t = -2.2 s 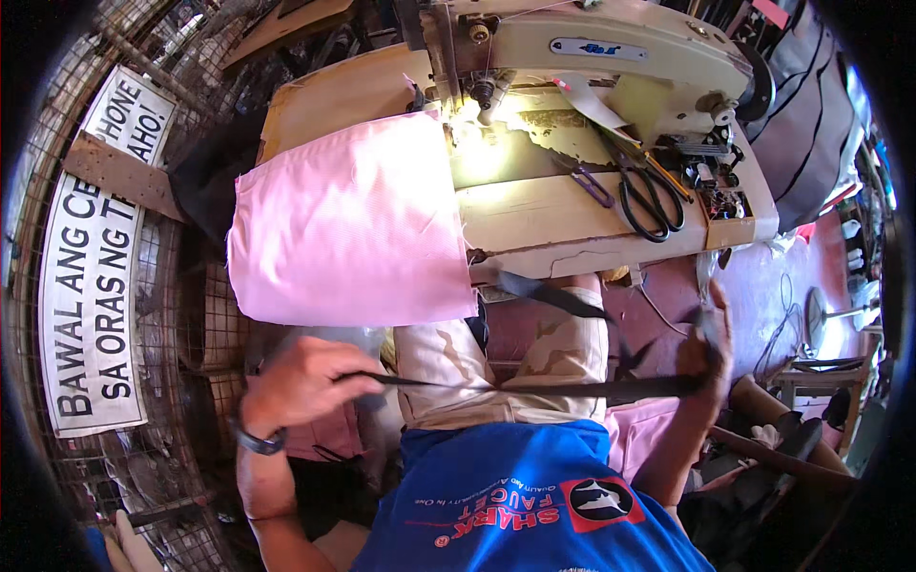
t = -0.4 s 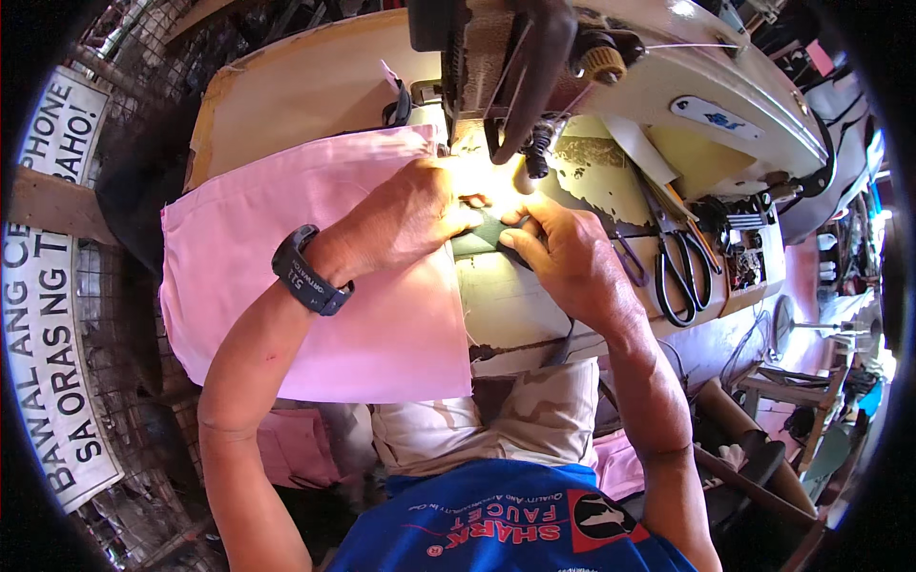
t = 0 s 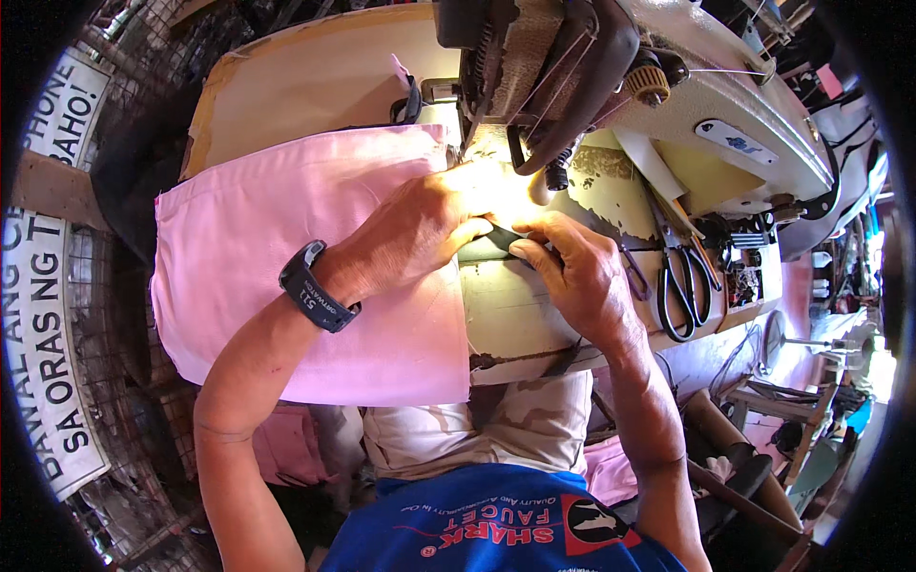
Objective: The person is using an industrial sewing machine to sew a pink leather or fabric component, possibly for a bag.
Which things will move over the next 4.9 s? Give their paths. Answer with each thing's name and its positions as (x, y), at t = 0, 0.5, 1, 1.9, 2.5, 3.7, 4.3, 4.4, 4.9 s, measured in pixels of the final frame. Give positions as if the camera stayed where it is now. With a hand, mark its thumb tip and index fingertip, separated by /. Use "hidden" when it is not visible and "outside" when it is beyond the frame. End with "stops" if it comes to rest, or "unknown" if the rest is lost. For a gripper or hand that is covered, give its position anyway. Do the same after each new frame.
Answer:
pink fabric panel: (308, 257) (308, 257) (308, 257) (319, 295) (324, 329) (343, 329) (357, 335) (361, 334) (349, 334)
black binding strip: (501, 240) (502, 237) (507, 248) (520, 237) (484, 279) (497, 289) (501, 316) (501, 316) (499, 330)
left hand: (481, 227)/(507, 209) (460, 228)/(491, 211) (468, 235)/(493, 209) (403, 172)/(416, 122) (440, 228)/(432, 204) (462, 240)/(464, 228) (470, 240)/(463, 234) (467, 239)/(460, 235) (467, 242)/(466, 228)
right hand: (520, 249)/(525, 229) (532, 257)/(517, 233) (543, 276)/(515, 239) (532, 241)/(537, 208) (495, 266)/(498, 250) (522, 227)/(496, 240) (488, 246)/(486, 245) (484, 249)/(486, 249) (478, 248)/(490, 256)

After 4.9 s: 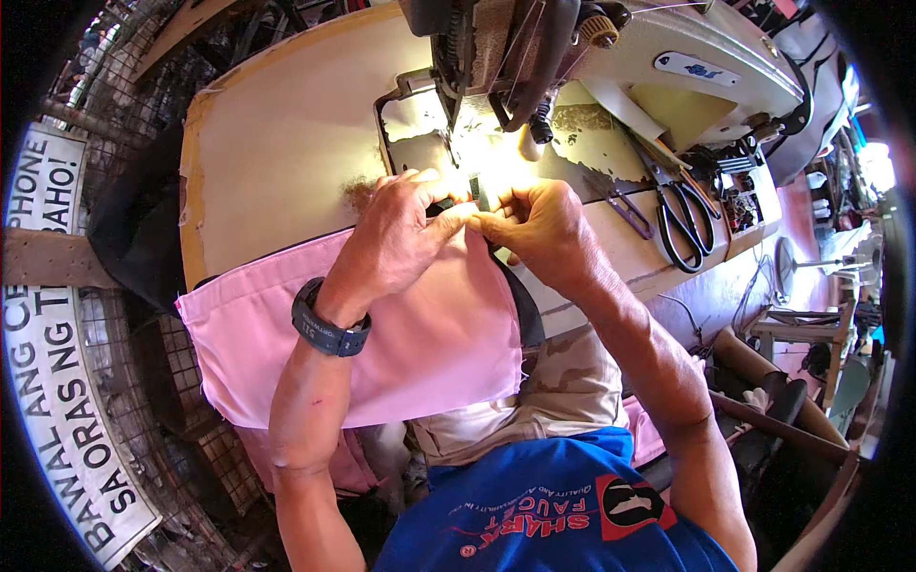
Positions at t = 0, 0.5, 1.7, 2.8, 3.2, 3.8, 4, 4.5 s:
pink fabric panel: (375, 332) (379, 329) (377, 337) (368, 340) (383, 339) (390, 340) (398, 334) (388, 333)
black binding strip: (518, 293) (519, 289) (520, 297) (491, 227) (476, 217) (471, 215) (467, 218) (499, 248)
left hand: (471, 215)/(468, 204) (476, 213)/(459, 216) (488, 200)/(474, 170) (473, 181)/(470, 151) (471, 183)/(462, 154) (468, 185)/(461, 158) (467, 197)/(463, 168) (446, 231)/(452, 186)
right hand: (482, 220)/(495, 226) (491, 216)/(486, 223) (485, 224)/(491, 226) (480, 237)/(487, 208) (491, 254)/(480, 220) (493, 259)/(482, 219) (490, 259)/(481, 219) (489, 252)/(497, 224)

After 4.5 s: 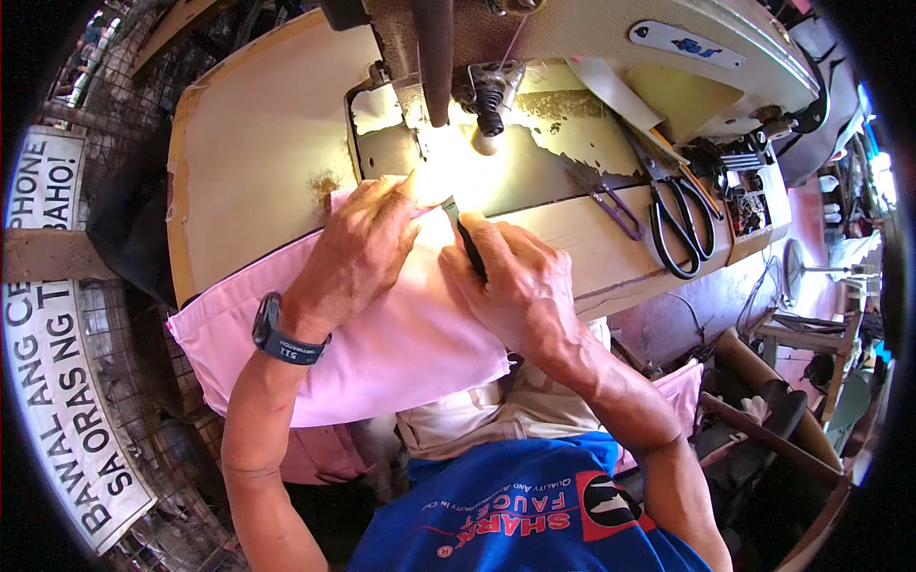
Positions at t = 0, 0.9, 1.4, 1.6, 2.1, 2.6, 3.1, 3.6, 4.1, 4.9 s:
pink fabric panel: (351, 332) (346, 332) (337, 321) (334, 301) (339, 294) (336, 299) (335, 293) (334, 292) (341, 306) (338, 301)
black binding strip: (468, 246) (441, 211) (430, 194) (423, 164) (414, 150) (418, 159) (415, 157) (433, 174) (457, 182) (466, 265)
left hand: (414, 226)/(419, 180) (421, 223)/(428, 171) (412, 209)/(420, 193) (408, 190)/(413, 167) (411, 182)/(410, 160) (392, 189)/(405, 157) (400, 174)/(406, 154) (397, 172)/(406, 154) (408, 201)/(429, 160) (408, 205)/(419, 177)
right hand: (458, 250)/(466, 220) (474, 279)/(463, 234) (469, 262)/(455, 219) (462, 244)/(445, 185) (465, 237)/(442, 176) (456, 214)/(440, 182) (447, 205)/(442, 170) (451, 204)/(443, 173) (453, 207)/(443, 189) (740, 189)/(754, 164)

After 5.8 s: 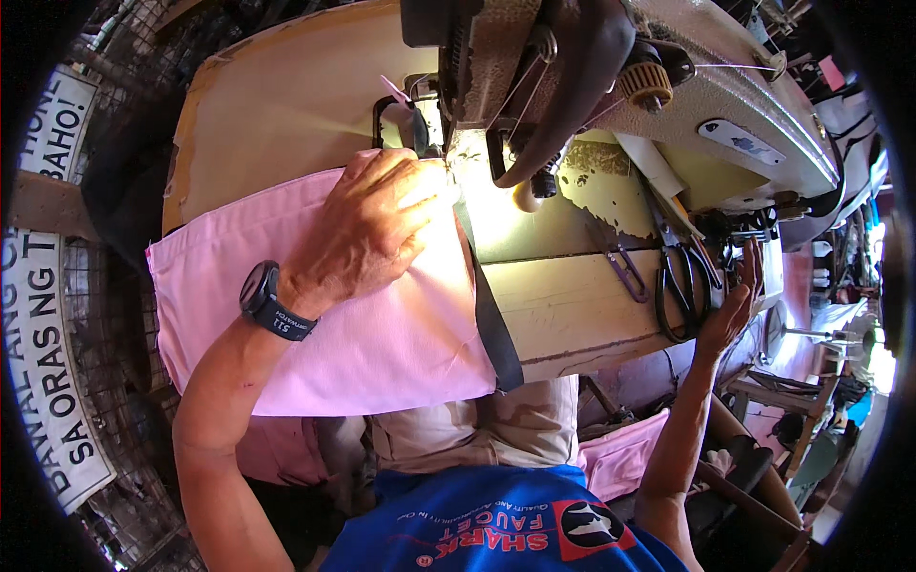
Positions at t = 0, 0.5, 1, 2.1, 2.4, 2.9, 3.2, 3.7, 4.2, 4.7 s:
pink fabric panel: (332, 307) (328, 316) (324, 318) (324, 306) (322, 313) (311, 304) (303, 324) (307, 317) (319, 302) (307, 301)
black binding strip: (488, 312) (488, 312) (488, 312) (488, 312) (472, 298) (483, 293) (480, 317) (472, 297) (474, 272) (464, 275)
left hand: (423, 220)/(438, 201) (426, 227)/(444, 205) (424, 238)/(448, 213) (421, 226)/(445, 203) (414, 223)/(438, 200) (437, 379)/(451, 329) (422, 350)/(445, 312) (434, 362)/(457, 328) (436, 308)/(446, 272) (436, 273)/(466, 229)

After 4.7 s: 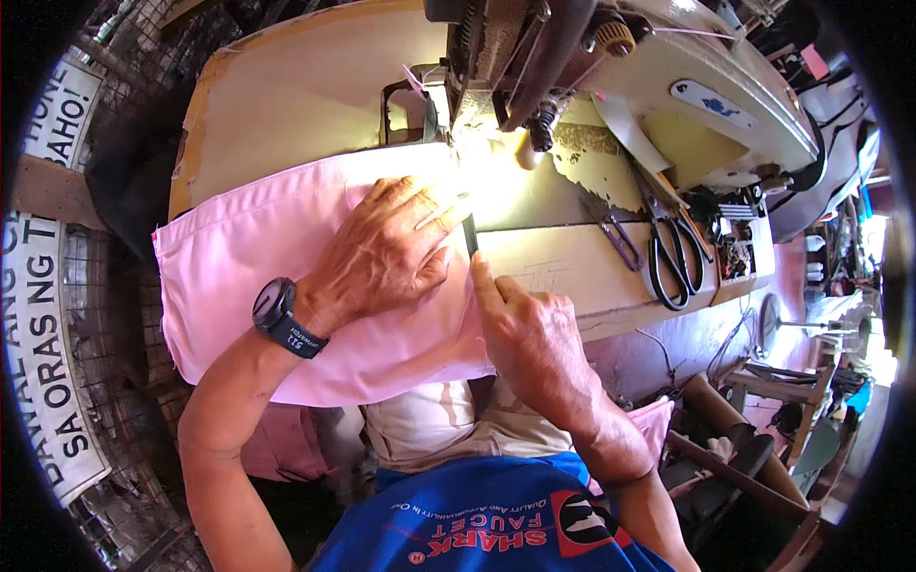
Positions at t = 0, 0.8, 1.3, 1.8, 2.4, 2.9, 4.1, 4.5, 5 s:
pink fabric panel: (315, 272) (323, 248) (322, 247) (321, 244) (324, 263) (323, 253) (315, 210) (311, 194) (324, 228)
black binding strip: (469, 236) (464, 197) (458, 187) (492, 269) (484, 278) (474, 251) (465, 229) (463, 198) (455, 107)
left hand: (440, 244)/(469, 202) (440, 211)/(445, 188) (432, 201)/(439, 182) (449, 377)/(463, 324) (428, 360)/(462, 323) (449, 376)/(460, 340) (445, 245)/(458, 218) (439, 217)/(449, 191) (436, 103)/(442, 75)
right hand: (497, 314)/(489, 258) (485, 268)/(484, 235) (471, 250)/(471, 231) (515, 305)/(521, 271) (493, 311)/(496, 279) (496, 330)/(491, 294) (484, 315)/(476, 256) (478, 273)/(469, 224) (484, 227)/(471, 192)

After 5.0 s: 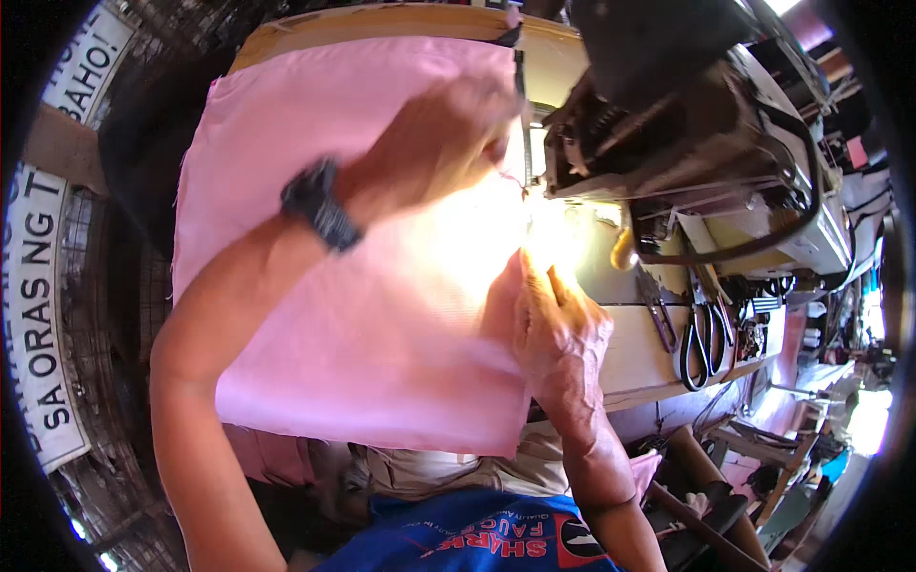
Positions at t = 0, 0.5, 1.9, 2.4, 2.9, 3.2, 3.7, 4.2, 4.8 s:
pink fabric panel: (358, 265) (358, 266) (361, 308) (361, 323) (358, 312) (350, 280) (342, 259) (342, 231) (345, 215)
black binding strip: (525, 157) (529, 189) (530, 346) (520, 344) (512, 326) (514, 330) (517, 333) (517, 299) (517, 265)
left hand: (501, 144)/(514, 114) (444, 116)/(471, 89) (448, 427)/(482, 398) (462, 434)/(495, 404) (462, 443)/(500, 415) (485, 358)/(509, 319) (497, 332)/(522, 292) (503, 303)/(523, 259) (496, 298)/(519, 257)
right hand: (531, 290)/(525, 253) (534, 279)/(530, 246) (541, 395)/(547, 360) (527, 387)/(530, 357) (520, 399)/(515, 368) (520, 412)/(523, 369) (520, 420)/(523, 377) (519, 387)/(524, 338) (518, 349)/(526, 303)

